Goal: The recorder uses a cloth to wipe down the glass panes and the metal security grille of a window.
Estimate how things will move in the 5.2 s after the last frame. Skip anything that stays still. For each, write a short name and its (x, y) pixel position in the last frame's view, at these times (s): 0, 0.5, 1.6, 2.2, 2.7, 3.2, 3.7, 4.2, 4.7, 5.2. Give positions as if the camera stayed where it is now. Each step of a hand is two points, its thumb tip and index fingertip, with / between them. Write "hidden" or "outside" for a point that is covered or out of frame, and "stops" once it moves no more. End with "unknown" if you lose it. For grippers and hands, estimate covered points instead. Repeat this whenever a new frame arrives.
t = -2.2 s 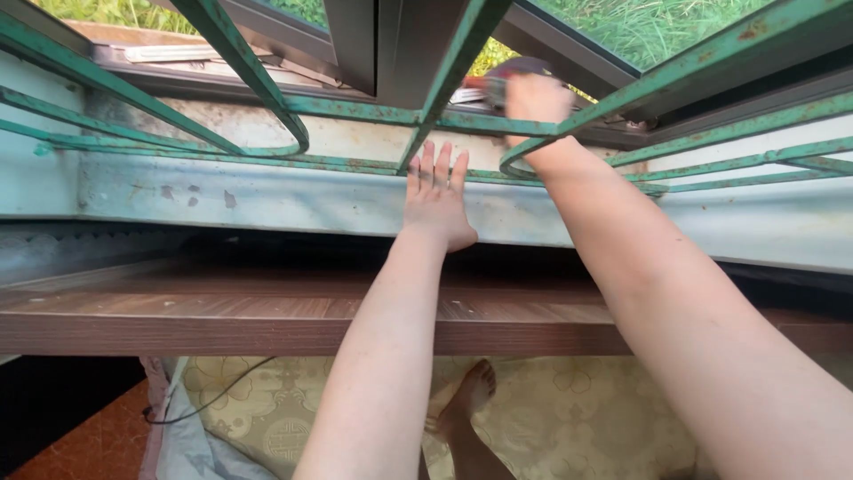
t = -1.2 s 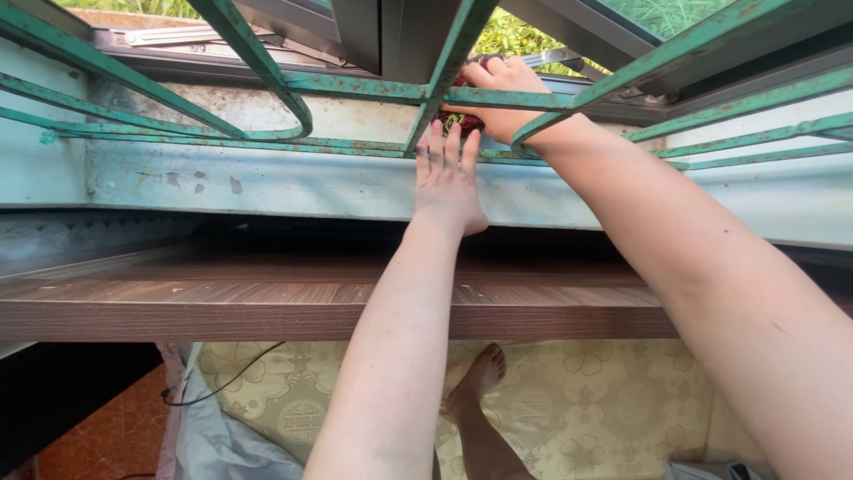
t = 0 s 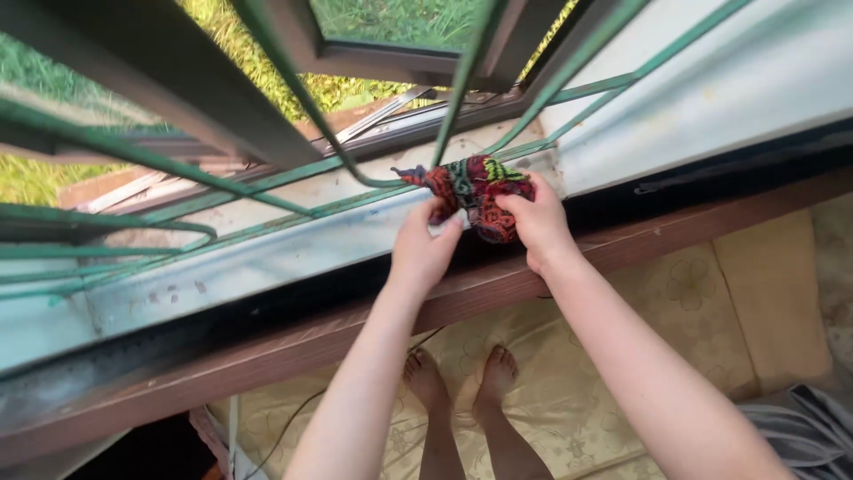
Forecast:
multicolored patterned cloth: (477, 192) (478, 127) (420, 125) (491, 135) (515, 125) (565, 55) (513, 98) (515, 104) outside outside
left hand: (463, 225)/(443, 201) (489, 141)/(462, 112) (474, 132)/(473, 125) (481, 136)/(479, 129) (512, 110)/(511, 124) (557, 36)/(561, 32) (497, 63)/(513, 69) (514, 65)/(516, 68) outside outside
right hand: (500, 198)/(506, 176) (579, 205)/(581, 161) (595, 190)/(596, 181) (588, 187)/(588, 180) (582, 189)/(581, 187) (597, 193)/(599, 194) (595, 195)/(598, 194) (588, 196)/(590, 197) (584, 198)/(583, 197) (581, 201)/(580, 198)

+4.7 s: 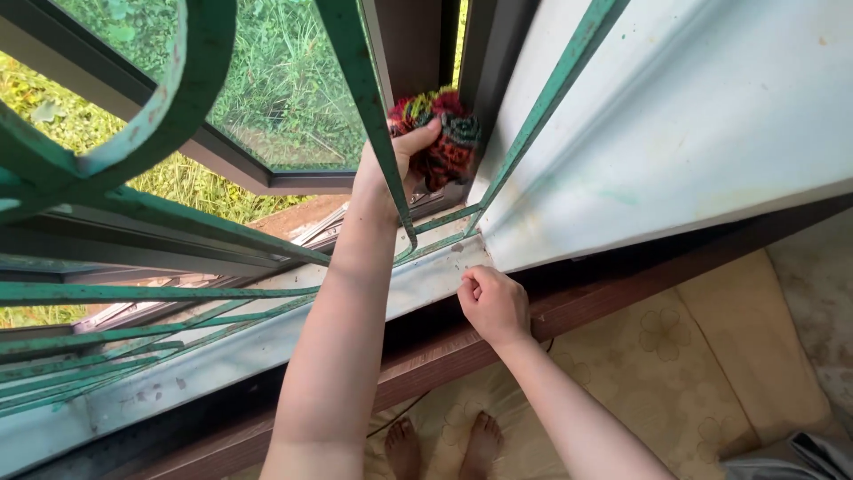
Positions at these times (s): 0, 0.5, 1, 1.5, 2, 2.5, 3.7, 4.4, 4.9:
multicolored patterned cloth: (437, 136) (441, 115) (448, 181) (460, 180) (328, 194) (391, 183) (448, 276) (454, 221) (460, 219)
left hand: (435, 124)/(429, 114) (427, 94)/(432, 89) (459, 171)/(458, 167) (467, 173)/(465, 165) (358, 192)/(333, 203) (401, 186)/(393, 186) (440, 313)/(431, 295) (398, 289)/(396, 283) (395, 286)/(393, 282)
right hand: (467, 279)/(467, 278) (469, 280)/(469, 278) (468, 280)/(468, 276) (469, 279)/(469, 275) (474, 275)/(474, 271) (472, 270)/(471, 267) (442, 271)/(443, 258) (429, 207)/(440, 188) (428, 204)/(430, 189)

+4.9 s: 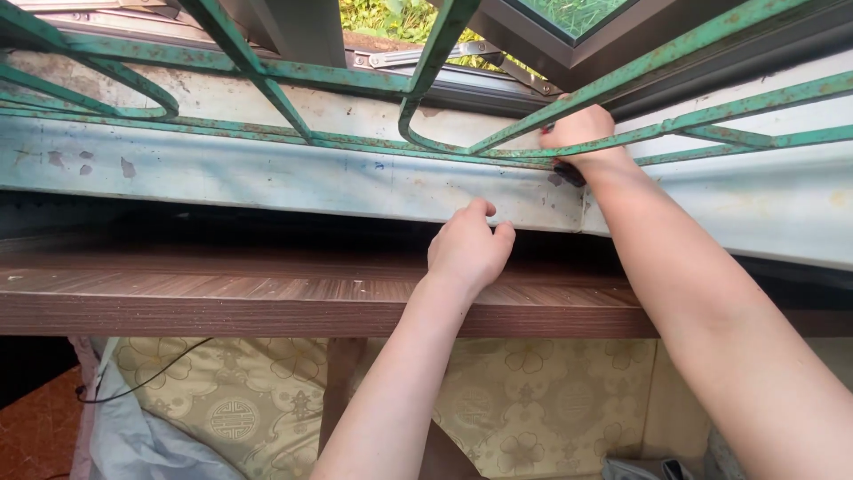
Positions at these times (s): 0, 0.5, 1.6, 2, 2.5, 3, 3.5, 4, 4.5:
multicolored patterned cloth: (568, 171) (550, 190) (507, 227) (496, 205) (450, 172) (451, 167) (480, 118) outside outside
left hand: (506, 225)/(487, 211) (513, 231)/(482, 188) (501, 247)/(497, 204) (497, 228)/(482, 188) (461, 197)/(427, 162) (462, 183)/(429, 157) (480, 127)/(459, 89) (401, 145)/(373, 116) (420, 166)/(374, 114)
right hand: (542, 130)/(555, 113) (565, 171)/(577, 142) (609, 231)/(602, 215) (583, 202)/(572, 161) outside (474, 27)/(463, 5) (492, 91)/(460, 70) (441, 3)/outside outside

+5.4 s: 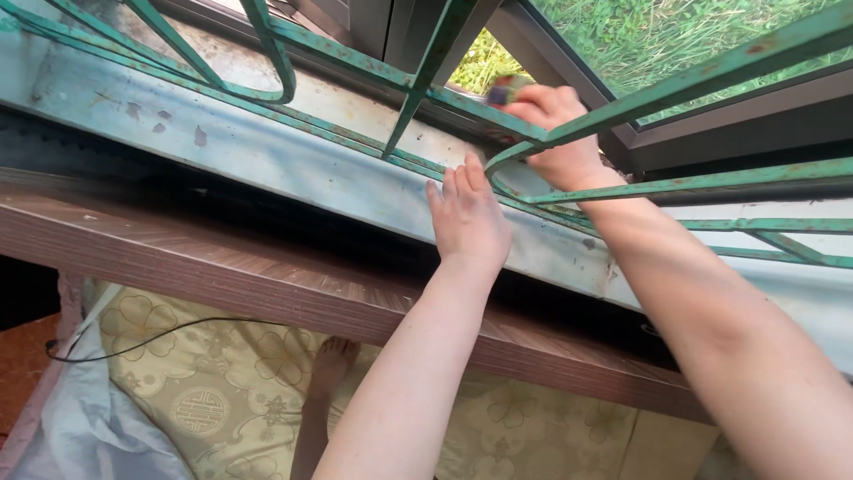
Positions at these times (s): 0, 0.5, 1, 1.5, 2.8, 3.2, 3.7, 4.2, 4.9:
multicolored patterned cloth: (509, 99) (485, 136) (600, 183) (515, 169) (570, 174) (549, 184) (604, 190) (540, 218) (439, 140)
left hand: (487, 199)/(468, 149) (494, 209)/(474, 154) (495, 203)/(481, 153) (499, 209)/(481, 160) (499, 224)/(484, 175) (499, 221)/(482, 174) (498, 221)/(487, 175) (449, 210)/(443, 183) (447, 225)/(436, 211)
right hand: (522, 131)/(512, 115) (484, 152)/(471, 149) (581, 187)/(584, 183) (534, 185)/(537, 173) (560, 157)/(558, 149) (557, 173)/(556, 168) (593, 201)/(611, 196) (531, 229)/(557, 205) (459, 164)/(419, 139)

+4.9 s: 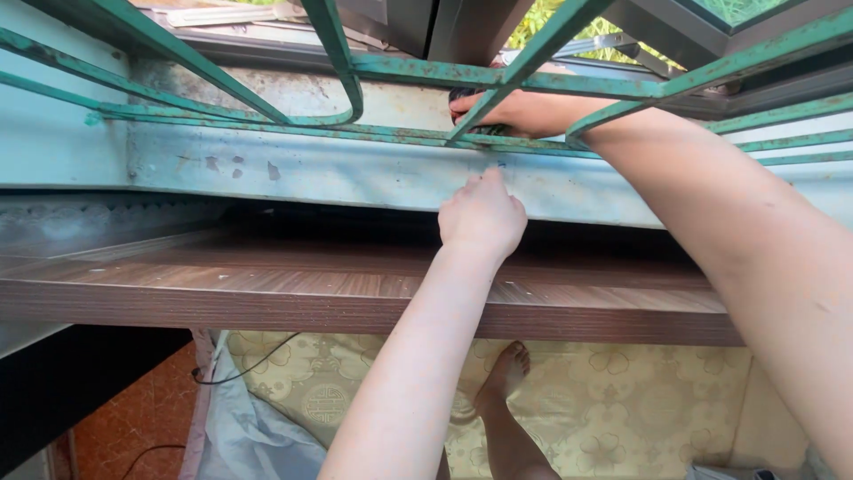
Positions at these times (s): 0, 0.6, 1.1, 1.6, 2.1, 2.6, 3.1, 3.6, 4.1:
multicolored patterned cloth: (477, 112) (536, 114) (529, 109) (558, 195) (459, 118) (476, 109) (442, 119) (484, 119) (478, 120)
left hand: (509, 200)/(494, 187) (495, 201)/(485, 189) (496, 200)/(486, 188) (500, 204)/(488, 188) (494, 205)/(480, 185) (493, 203)/(484, 188) (499, 204)/(483, 191) (493, 206)/(480, 195) (492, 210)/(480, 201)
right hand: (505, 130)/(456, 119) (546, 118)/(537, 109) (535, 101)/(529, 76) (573, 196)/(590, 156) (462, 100)/(463, 73) (468, 102)/(466, 69) (442, 116)/(438, 101) (470, 109)/(475, 96) (502, 164)/(494, 145)

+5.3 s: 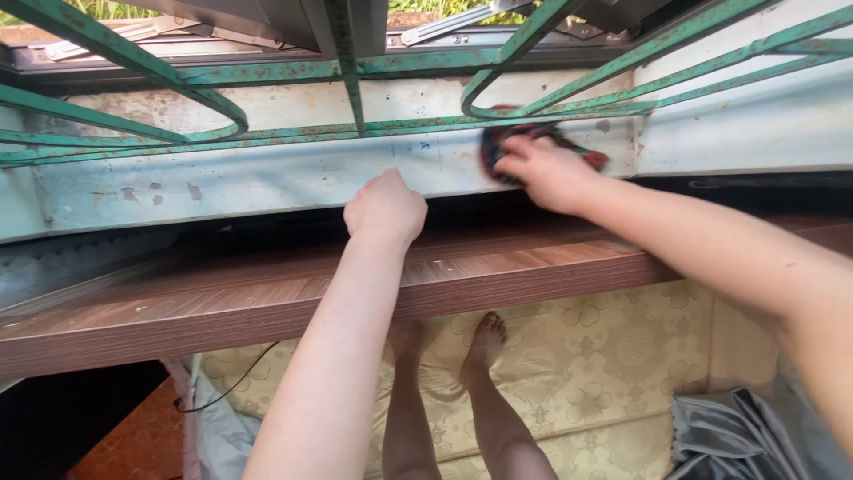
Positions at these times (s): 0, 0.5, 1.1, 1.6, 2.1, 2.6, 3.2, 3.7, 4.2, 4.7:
multicolored patterned cloth: (528, 149) (595, 177) hidden hidden hidden hidden hidden hidden hidden hidden
left hand: (407, 194)/(399, 189) (421, 191)/(407, 173) unknown
right hand: (537, 180)/(511, 162) (613, 176)/(607, 150) unknown

